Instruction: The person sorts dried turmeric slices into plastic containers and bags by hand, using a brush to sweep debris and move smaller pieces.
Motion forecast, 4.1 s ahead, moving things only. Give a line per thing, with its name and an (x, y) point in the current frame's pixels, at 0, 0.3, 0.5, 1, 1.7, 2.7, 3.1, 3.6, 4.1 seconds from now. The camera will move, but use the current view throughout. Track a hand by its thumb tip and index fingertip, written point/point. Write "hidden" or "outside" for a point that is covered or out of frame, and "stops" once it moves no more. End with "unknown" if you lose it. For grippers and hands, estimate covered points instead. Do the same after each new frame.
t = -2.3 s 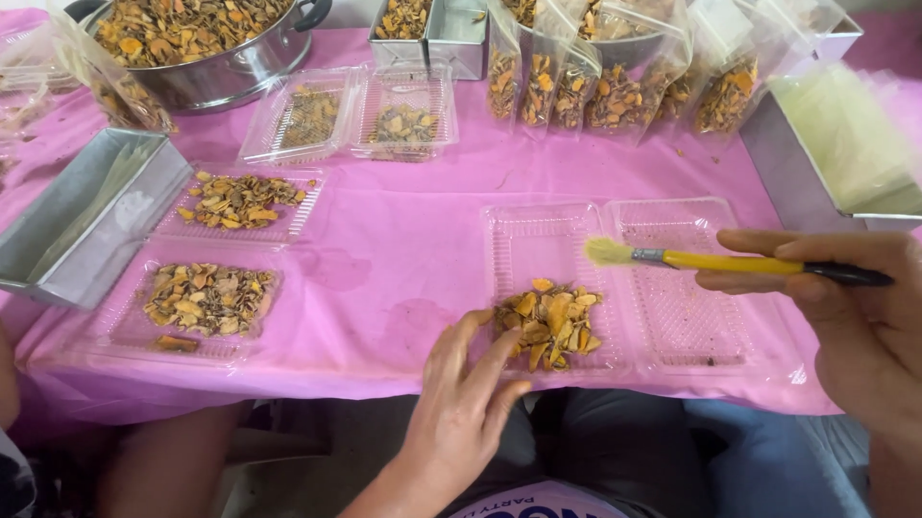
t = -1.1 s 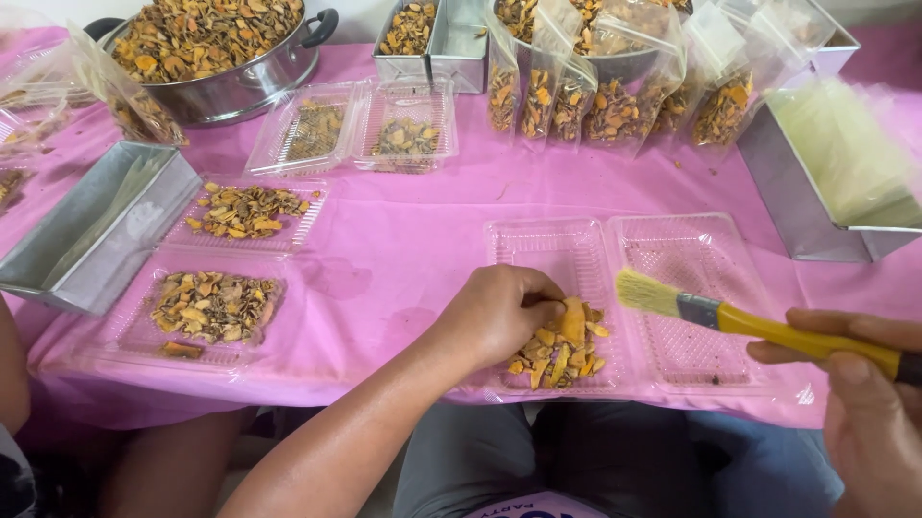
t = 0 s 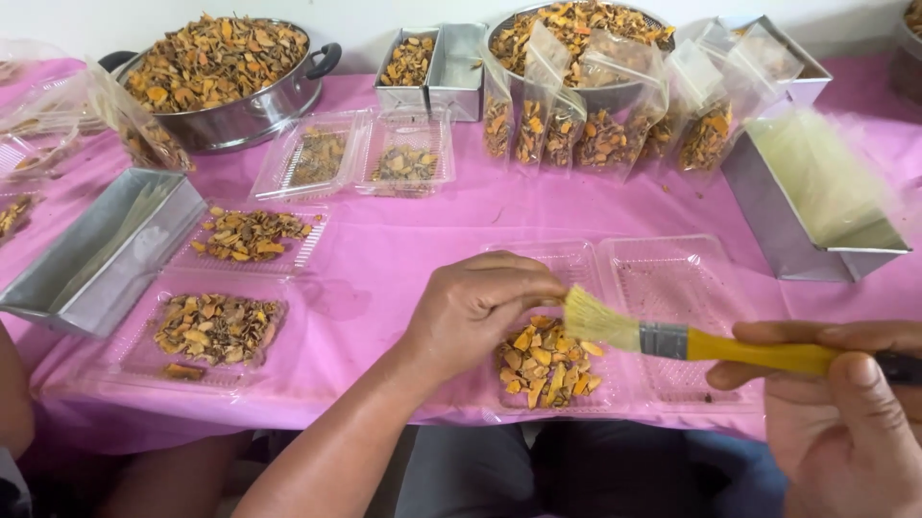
yellow-handled paintbrush: (735, 350) (727, 329) (761, 317) (789, 348) (781, 374) (773, 375) (730, 391) (715, 378) (766, 337)
large orange turmeric slice: (562, 299) (571, 302) (565, 300) (548, 288) (529, 274) stops
left hand: (538, 293)/(561, 288) (550, 304)/(564, 306) (537, 293)/(553, 297) (516, 278)/(524, 276) (557, 334)/(554, 350) (560, 341)/(560, 338) (564, 333)/(581, 339) (575, 314)/(579, 314) (571, 323)/(597, 319)
right hand: (867, 364)/(835, 332) (852, 334)/(833, 309) (881, 325)/(845, 309) (894, 364)/(869, 344) (877, 390)/(837, 370) (859, 385)/(817, 377) (805, 420)/(764, 369) (819, 406)/(807, 380) (893, 349)/(855, 329)

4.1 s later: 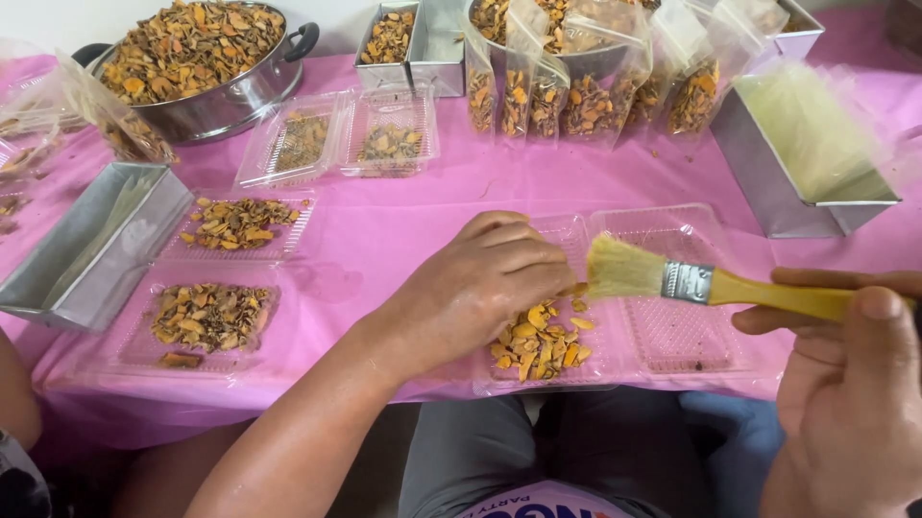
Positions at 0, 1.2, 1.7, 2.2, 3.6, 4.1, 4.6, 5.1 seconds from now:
yellow-handled paintbrush: (752, 292) (757, 331) (756, 336) (754, 339) (723, 346) (737, 307) (745, 301) (767, 316)
thin turmeric slice: (578, 288) (532, 250) (532, 237) (522, 237) hidden hidden hidden hidden
small turmeric slice: hidden hidden hidden hidden (567, 283) (581, 276) (549, 233) (535, 236)
left hand: (555, 288)/(580, 282) (501, 284)/(506, 291) (501, 273)/(516, 286) (511, 302)/(534, 312) (559, 285)/(571, 289) (572, 273)/(576, 268) (542, 238)/(545, 237) (509, 252)/(513, 254)
right hand: (878, 295)/(841, 278) (827, 328)/(816, 327) (835, 335)/(819, 325) (835, 341)/(822, 330) (810, 354)/(790, 343) (828, 302)/(828, 297) (831, 300)/(820, 292) (863, 320)/(835, 310)

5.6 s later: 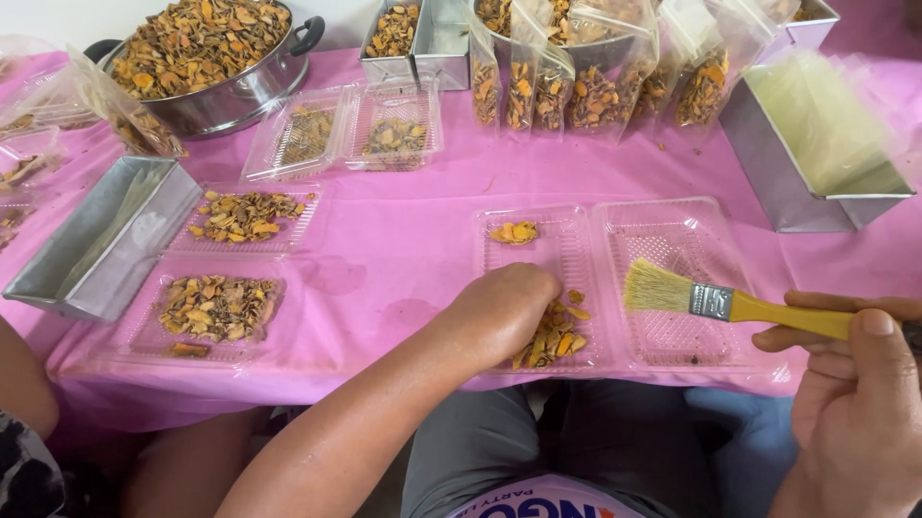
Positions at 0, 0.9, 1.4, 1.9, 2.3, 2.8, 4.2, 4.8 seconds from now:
yellow-handled paintbrush: (774, 312) (760, 325) (681, 331) (728, 304) (739, 328) (752, 335) (703, 335) (736, 295)
small orange turmeric slice: hidden hidden hidden (564, 271) (514, 218) hidden hidden hidden
left hand: (527, 310)/(528, 326) (500, 303)/(532, 315) (550, 276)/(556, 270) (559, 285)/(561, 281) (499, 222)/(507, 234) (507, 285)/(517, 296) (551, 262)/(556, 255) (558, 261)/(563, 248)
right hand: (876, 318)/(849, 303) (848, 324)/(828, 329) (758, 336)/(740, 336) (818, 324)/(826, 312) (832, 325)/(816, 331) (842, 331)/(823, 335) (781, 331)/(766, 339) (823, 309)/(841, 296)

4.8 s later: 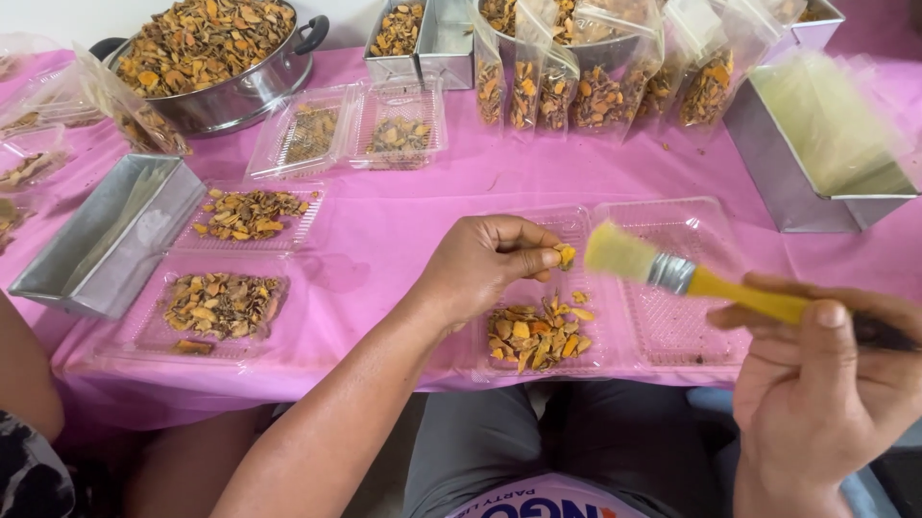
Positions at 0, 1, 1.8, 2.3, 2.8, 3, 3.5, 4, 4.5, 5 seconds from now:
yellow-handled paintbrush: (735, 292) (767, 316) (759, 323) (739, 323) (664, 338) (667, 331) (718, 322) (732, 329) stops
round yellow turmeric slice: (565, 255) hidden (557, 234) (557, 234) hidden hidden hidden hidden hidden hidden
left hand: (558, 259)/(563, 247) (533, 253)/(535, 264) (572, 342)/(559, 351) (569, 297)/(581, 295) (542, 284)/(554, 263) (538, 288)/(551, 266) (519, 224)/(534, 229) (526, 296)/(510, 314) (484, 348)/(498, 348) (516, 338)/(522, 349)
right hand: (820, 306)/(838, 293) (860, 321)/(848, 317) (853, 324)/(826, 325) (820, 333)/(816, 329) (721, 336)/(719, 332) (726, 331)/(719, 326) (784, 321)/(787, 322) (807, 324)/(780, 336) (807, 334)/(777, 341) (809, 333)/(790, 336)

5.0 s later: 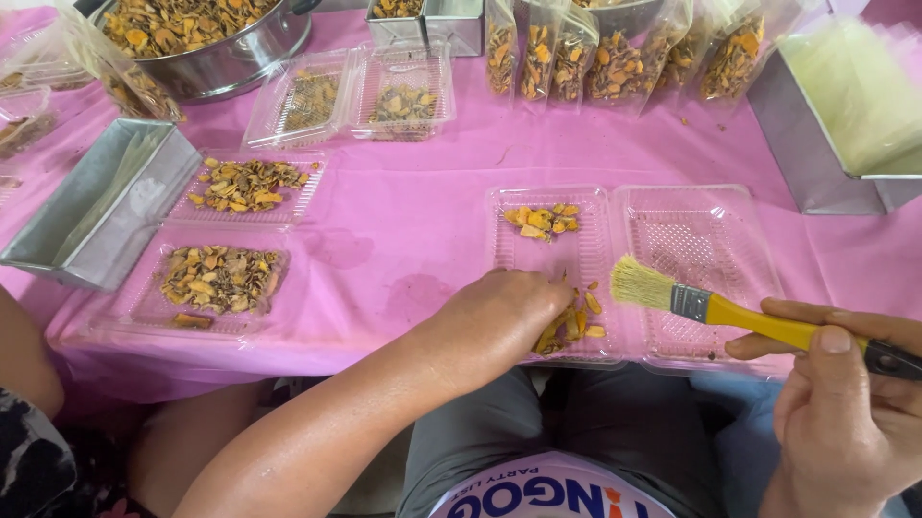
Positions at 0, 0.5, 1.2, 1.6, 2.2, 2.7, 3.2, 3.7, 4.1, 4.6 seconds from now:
yellow-handled paintbrush: (752, 321) (689, 337) (751, 328) (753, 325) (745, 315) (702, 307) (678, 325) (700, 326) (726, 316) (707, 302)
narrow brown turmeric piece: hidden hidden hidden hidden (579, 274) (563, 269) (565, 259) stops
left hand: (523, 320)/(530, 332) (538, 293)/(555, 255) (519, 209)/(533, 215) (514, 280)/(520, 302) (563, 284)/(574, 286) (559, 265)/(566, 261) (561, 257)/(564, 255) (561, 252)/(564, 242) stops
right hand: (837, 324)/(814, 326) (752, 352)/(755, 336) (828, 330)/(818, 337) (835, 325)/(813, 334) (831, 325)/(822, 318) (760, 316)/(761, 314) (735, 325)/(724, 319) (771, 323)/(761, 320) (807, 319)/(768, 322) (785, 322)/(761, 302)

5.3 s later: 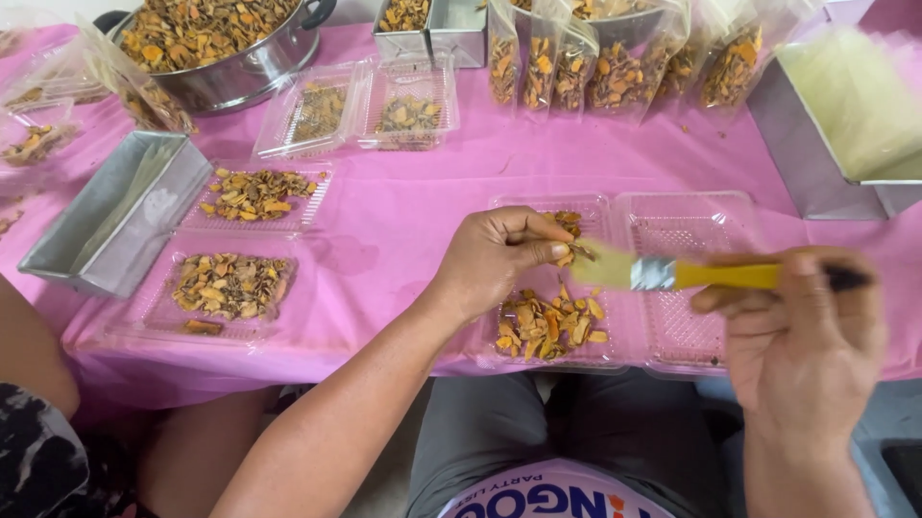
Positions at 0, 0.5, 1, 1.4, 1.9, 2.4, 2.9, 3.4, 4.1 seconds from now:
yellow-handled paintbrush: (715, 275) (778, 294) (784, 298) (777, 301) (780, 304) (765, 305) (744, 320) (704, 321) (735, 315)
long curved turmeric slice: hidden hidden hidden hidden hidden (568, 290) (576, 274) (566, 261) (572, 267)
left hand: (564, 249)/(568, 237) (523, 218)/(536, 223) (547, 274)/(546, 289) (556, 334)/(553, 343) (598, 340)/(561, 335) (533, 290)/(586, 287) (558, 280)/(586, 280) (564, 265)/(572, 248) (563, 269)/(565, 252)
right hand: (798, 264)/(802, 265) (877, 289)/(868, 283) (886, 289)/(848, 294) (879, 295)/(839, 299) (883, 299)/(853, 306) (867, 298)/(831, 311) (843, 329)/(806, 340) (758, 334)/(730, 310) (752, 322)/(774, 307)

